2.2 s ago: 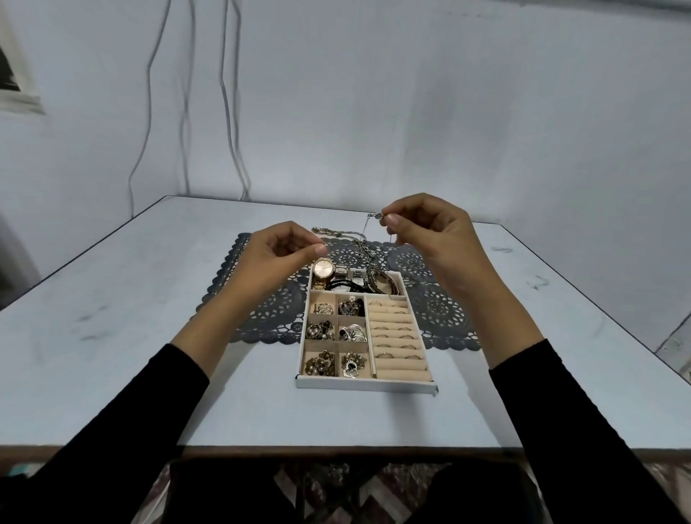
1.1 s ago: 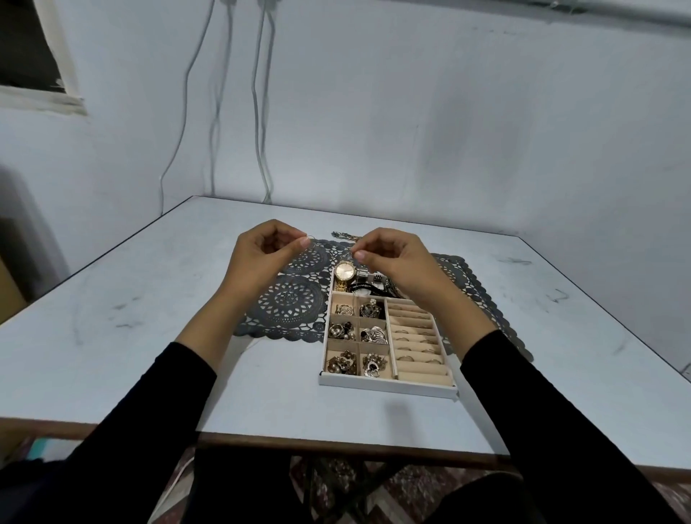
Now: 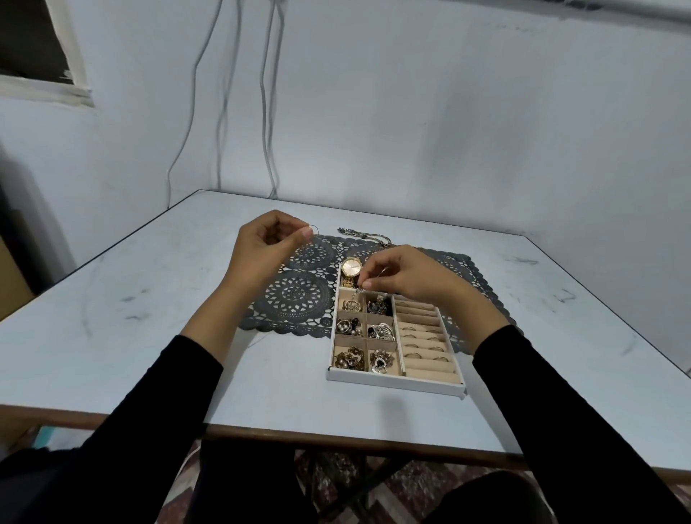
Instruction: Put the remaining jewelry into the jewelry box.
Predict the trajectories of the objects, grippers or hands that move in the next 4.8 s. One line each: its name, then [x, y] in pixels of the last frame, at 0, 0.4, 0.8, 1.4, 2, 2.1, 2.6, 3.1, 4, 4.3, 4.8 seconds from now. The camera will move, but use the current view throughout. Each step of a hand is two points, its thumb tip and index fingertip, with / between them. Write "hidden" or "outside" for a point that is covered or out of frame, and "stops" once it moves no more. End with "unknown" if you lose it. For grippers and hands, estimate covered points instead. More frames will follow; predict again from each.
ornate silver ring with stone: [358, 287] [353, 298] [350, 303] stops
thin band ring: [313, 229] [308, 227] [303, 224] [305, 228] [322, 239] [332, 245] [383, 288] [421, 347] [417, 363] stops
left hand: [311, 230]/[306, 229] [305, 226]/[300, 226] [298, 225]/[295, 223] [301, 227]/[296, 226] [321, 240]/[316, 239] [330, 246]/[325, 244] [383, 293]/[380, 288] [424, 348]/[421, 340] [419, 359]/[426, 357] [418, 362]/[428, 363] [421, 364]/[430, 363]
right hand: [363, 285]/[359, 285] [357, 291]/[353, 291] [354, 298]/[346, 297] [354, 299]/[347, 296] [427, 264]/[422, 256] [442, 274]/[442, 263] [460, 308]/[458, 299] stops

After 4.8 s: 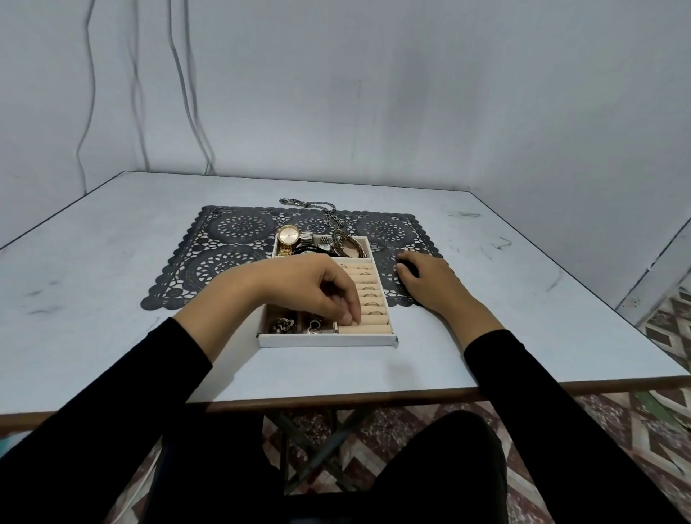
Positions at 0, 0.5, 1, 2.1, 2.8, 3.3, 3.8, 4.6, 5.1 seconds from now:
silver link chain: [328, 207] [328, 207] [328, 207] [328, 207] [331, 210] [339, 223] [340, 221] [331, 215] [327, 213]
left hand: [352, 319]/[362, 317] [352, 320]/[361, 317] [319, 241]/[326, 236] [308, 220]/[314, 208] [328, 219]/[337, 217] [330, 222]/[332, 222] [334, 207]/[334, 207] [315, 204]/[317, 198] [288, 201]/[292, 195]
right hand: [400, 262]/[398, 254] [400, 263]/[397, 258] [400, 253]/[400, 247] [345, 220]/[338, 215] [347, 222]/[347, 218] [353, 215]/[348, 216] [348, 209]/[344, 206] [353, 212]/[353, 208] [364, 208]/[364, 206]

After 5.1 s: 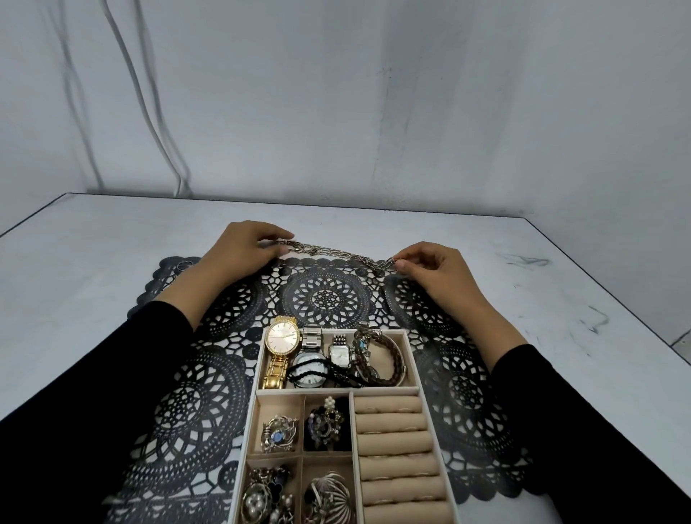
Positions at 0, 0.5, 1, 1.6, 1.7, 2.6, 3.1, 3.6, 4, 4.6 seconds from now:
silver link chain: [339, 255] [348, 252] [350, 254] [352, 252] [353, 250] [346, 251] [354, 314] [344, 373] [337, 365] [334, 364]
left hand: [286, 247]/[292, 236] [277, 247]/[284, 246] [271, 249]/[282, 248] [277, 241]/[287, 237] [277, 239]/[284, 233] [244, 213]/[247, 204] [253, 271]/[257, 261] [272, 329]/[280, 313] [272, 341]/[279, 325] [276, 361]/[284, 346]
right hand: [396, 263]/[395, 260] [416, 252]/[415, 248] [419, 251]/[419, 247] [428, 248]/[427, 245] [429, 245]/[428, 242] [452, 220]/[456, 209] [465, 248]/[467, 235] [422, 303]/[421, 286] [406, 324]/[403, 310] [390, 357]/[387, 343]

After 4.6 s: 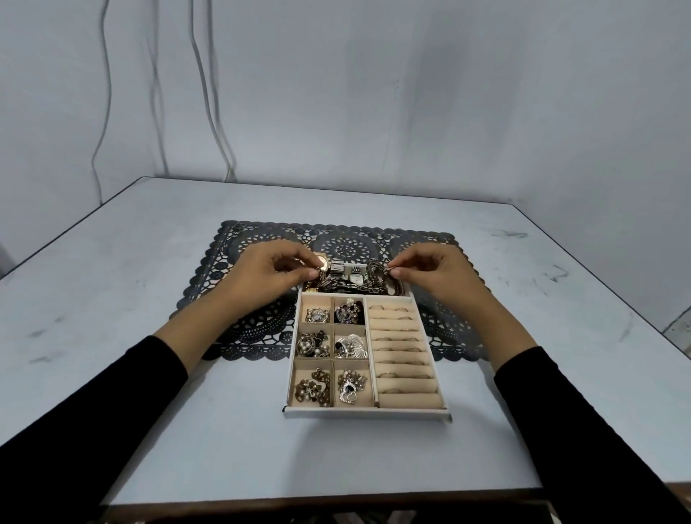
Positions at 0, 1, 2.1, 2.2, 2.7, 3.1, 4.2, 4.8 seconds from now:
left hand: [315, 274]/[320, 263] [319, 279]/[326, 271] [320, 279]/[326, 271] [319, 278]/[326, 267] [280, 255]/[272, 239] [271, 252]/[251, 229] [246, 247]/[228, 229] [256, 248]/[243, 234]
right hand: [392, 275]/[390, 266] [383, 282]/[378, 272] [384, 286]/[375, 272] [385, 282]/[376, 268] [405, 258]/[404, 244] [377, 254]/[368, 241] [251, 233]/[238, 225] [254, 234]/[248, 228]

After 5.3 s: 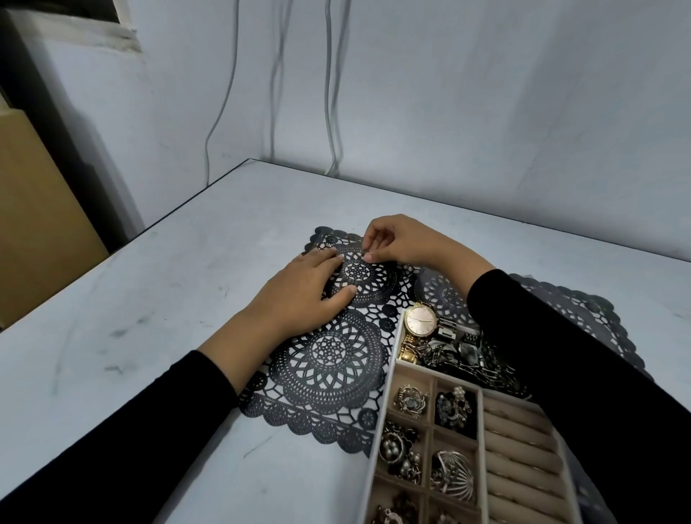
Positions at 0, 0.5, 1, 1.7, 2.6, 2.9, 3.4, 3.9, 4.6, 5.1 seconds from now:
thin band ring: [362, 253] [400, 260] [478, 291] [556, 396] outside outside outside outside outside [534, 513]
left hand: [354, 284]/[342, 248] [357, 288]/[349, 261] [370, 322]/[362, 288] [374, 377]/[368, 332] [373, 393]/[367, 343] [372, 391]/[365, 342] [371, 394]/[364, 343] [371, 394]/[364, 343] [371, 395]/[364, 344] [375, 383]/[372, 349]
right hand: [364, 261]/[364, 251] [408, 267]/[410, 260] [489, 307]/[489, 294] [576, 433]/[575, 405] outside outside outside outside outside [583, 471]/[569, 438]

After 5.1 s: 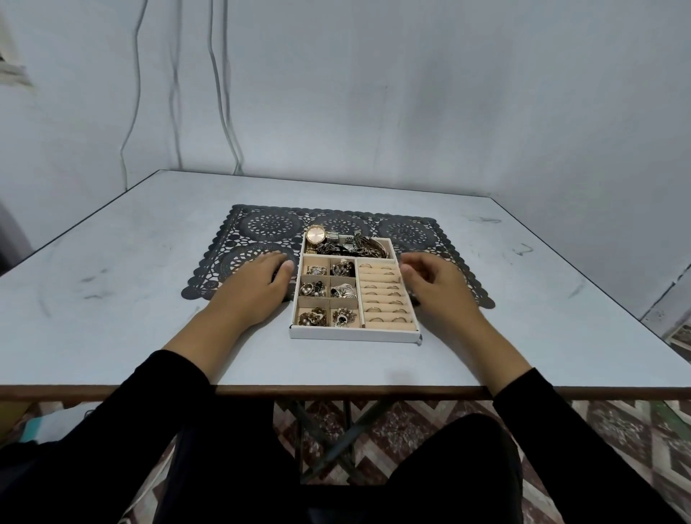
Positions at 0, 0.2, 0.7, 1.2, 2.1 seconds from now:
white jewelry box with compartments: [356, 286] [356, 286] [356, 286] [353, 277] [347, 245]
left hand: [290, 261]/[287, 254] [300, 256]/[305, 252] [303, 258]/[304, 239] [301, 250]/[303, 232] [300, 222]/[302, 210]
right hand: [402, 267]/[397, 259] [406, 266]/[401, 252] [402, 269]/[389, 253] [399, 260]/[388, 245] [385, 233]/[377, 223]

